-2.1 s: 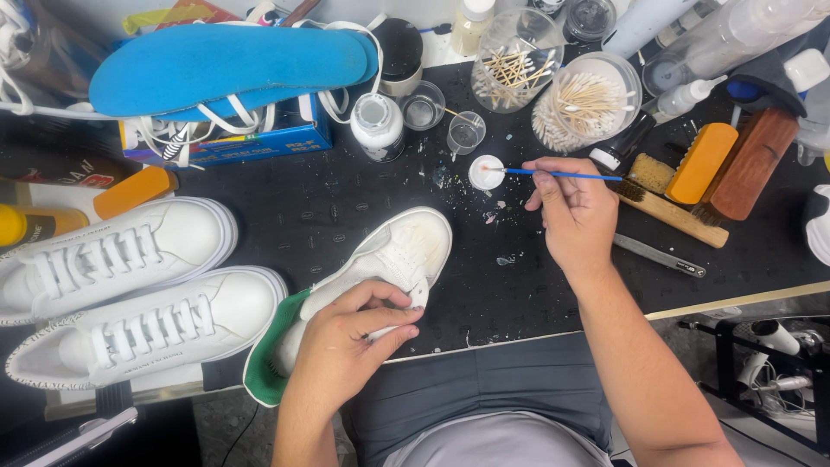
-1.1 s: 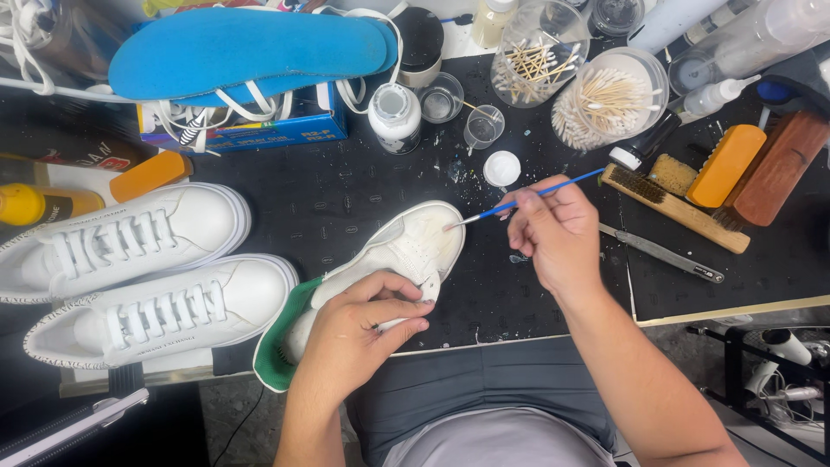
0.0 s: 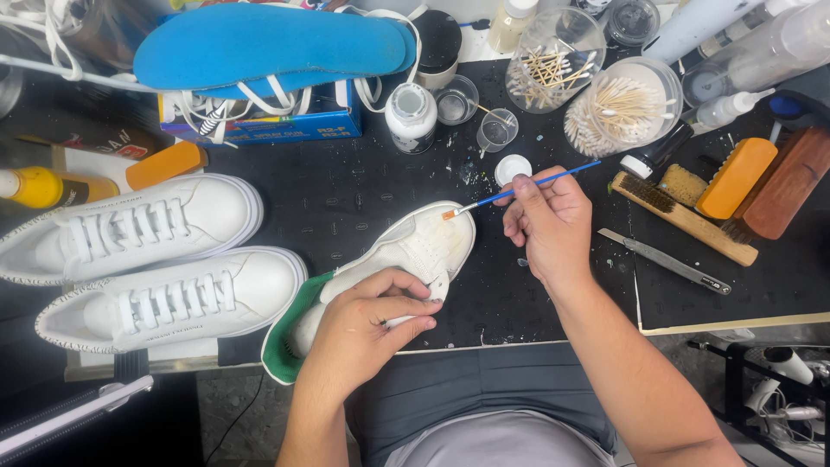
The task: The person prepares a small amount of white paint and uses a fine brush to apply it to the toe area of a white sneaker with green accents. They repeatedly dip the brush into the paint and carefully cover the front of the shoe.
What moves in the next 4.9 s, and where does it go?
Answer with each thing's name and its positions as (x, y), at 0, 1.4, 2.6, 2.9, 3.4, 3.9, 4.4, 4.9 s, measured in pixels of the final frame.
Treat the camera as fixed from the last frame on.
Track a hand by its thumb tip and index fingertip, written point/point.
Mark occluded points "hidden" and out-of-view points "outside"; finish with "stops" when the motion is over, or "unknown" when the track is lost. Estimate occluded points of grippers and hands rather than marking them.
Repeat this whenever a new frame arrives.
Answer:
blue-handled fine paintbrush: (521, 189) (576, 172) (521, 204) (517, 202) (515, 195) (513, 193) (596, 168) (577, 169)
right hand: (522, 178)/(523, 189) (561, 168)/(566, 171) (527, 203)/(523, 196) (525, 201)/(520, 194) (519, 195)/(517, 188) (515, 193)/(511, 188) (583, 169)/(592, 162) (572, 166)/(574, 164)

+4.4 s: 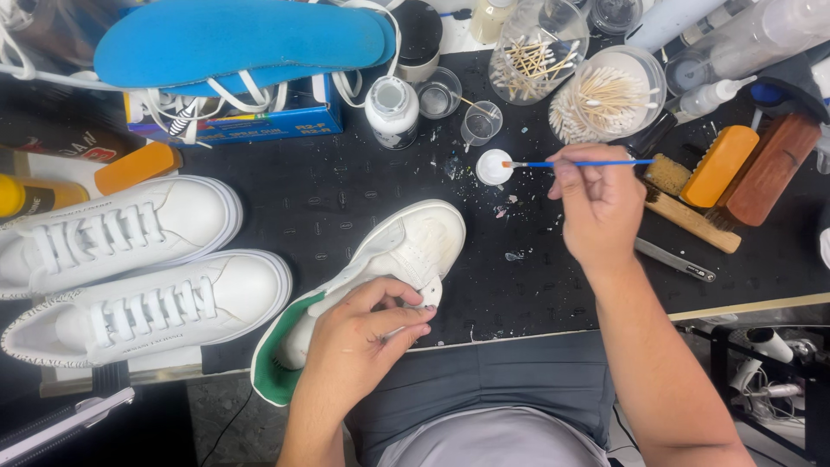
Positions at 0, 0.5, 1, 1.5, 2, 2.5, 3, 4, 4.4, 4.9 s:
blue-handled fine paintbrush: (577, 163) (559, 164) (567, 161) (519, 198) (523, 197) (506, 189) (518, 196) (558, 177) (552, 172) (514, 216)
right hand: (565, 165)/(574, 158) (554, 162)/(557, 160) (570, 156)/(569, 159) (523, 199)/(522, 192) (528, 198)/(526, 189) (509, 189)/(506, 181) (523, 196)/(522, 189) (548, 175)/(550, 172) (553, 167)/(554, 172) (520, 218)/(519, 208)

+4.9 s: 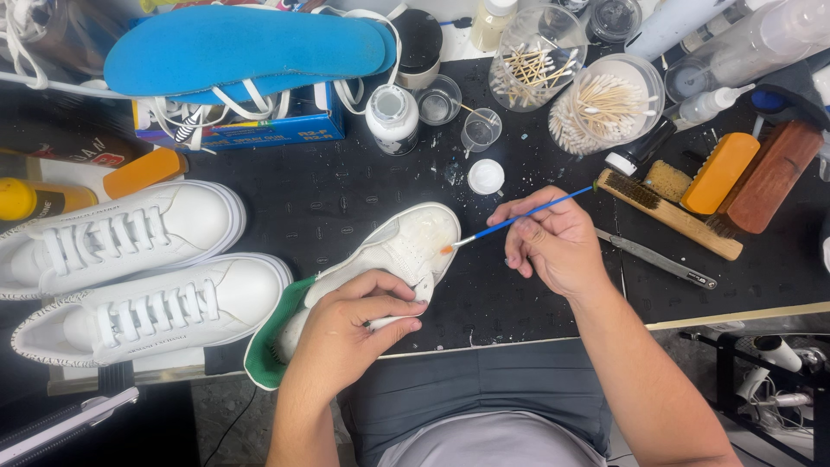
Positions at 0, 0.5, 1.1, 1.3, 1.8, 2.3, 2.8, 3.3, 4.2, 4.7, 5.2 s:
blue-handled fine paintbrush: (516, 218) (505, 222) (512, 223) (511, 226) (512, 230) (525, 216) (571, 181) (543, 181) (555, 174) (556, 171) (536, 203)
left hand: (418, 330)/(422, 307) (419, 328)/(422, 310) (419, 328)/(422, 310) (420, 328)/(421, 309) (418, 329)/(420, 309) (419, 330)/(421, 310) (417, 329)/(421, 309) (440, 297)/(414, 248) (534, 266)/(513, 243) (531, 270)/(518, 248) (452, 368)/(439, 349)
right hand: (523, 220)/(521, 210) (508, 224)/(508, 215) (512, 228)/(513, 219) (511, 230)/(512, 223) (513, 232)/(511, 226) (524, 217)/(527, 210) (561, 185)/(571, 177) (534, 184)/(537, 175) (546, 174)/(551, 171) (554, 168)/(555, 168) (542, 201)/(543, 199)

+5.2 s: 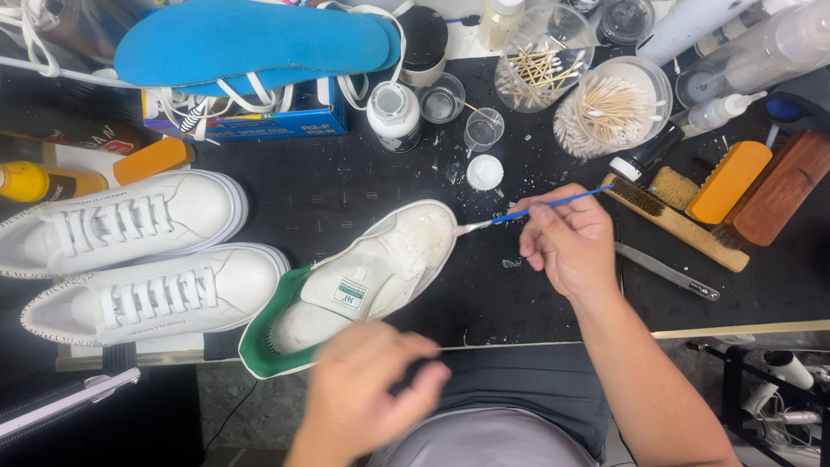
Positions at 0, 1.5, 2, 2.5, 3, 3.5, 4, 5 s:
blue-handled fine paintbrush: (534, 209) (522, 200) (521, 194) (515, 204) (510, 208) (533, 206) (535, 206) (533, 200)
white sneaker with green lining: (350, 289) (350, 291) (352, 294) (364, 309) stops
left hand: (439, 371)/(427, 352) (389, 299)/(386, 290) (401, 311)/(397, 307) (418, 330)/(414, 316) stops
right hand: (541, 206)/(542, 205) (525, 194)/(528, 197) (523, 189)/(528, 192) (519, 196)/(526, 200) (506, 203)/(514, 209) (533, 200)/(541, 205) (538, 198)/(545, 203) (535, 191)/(542, 195)

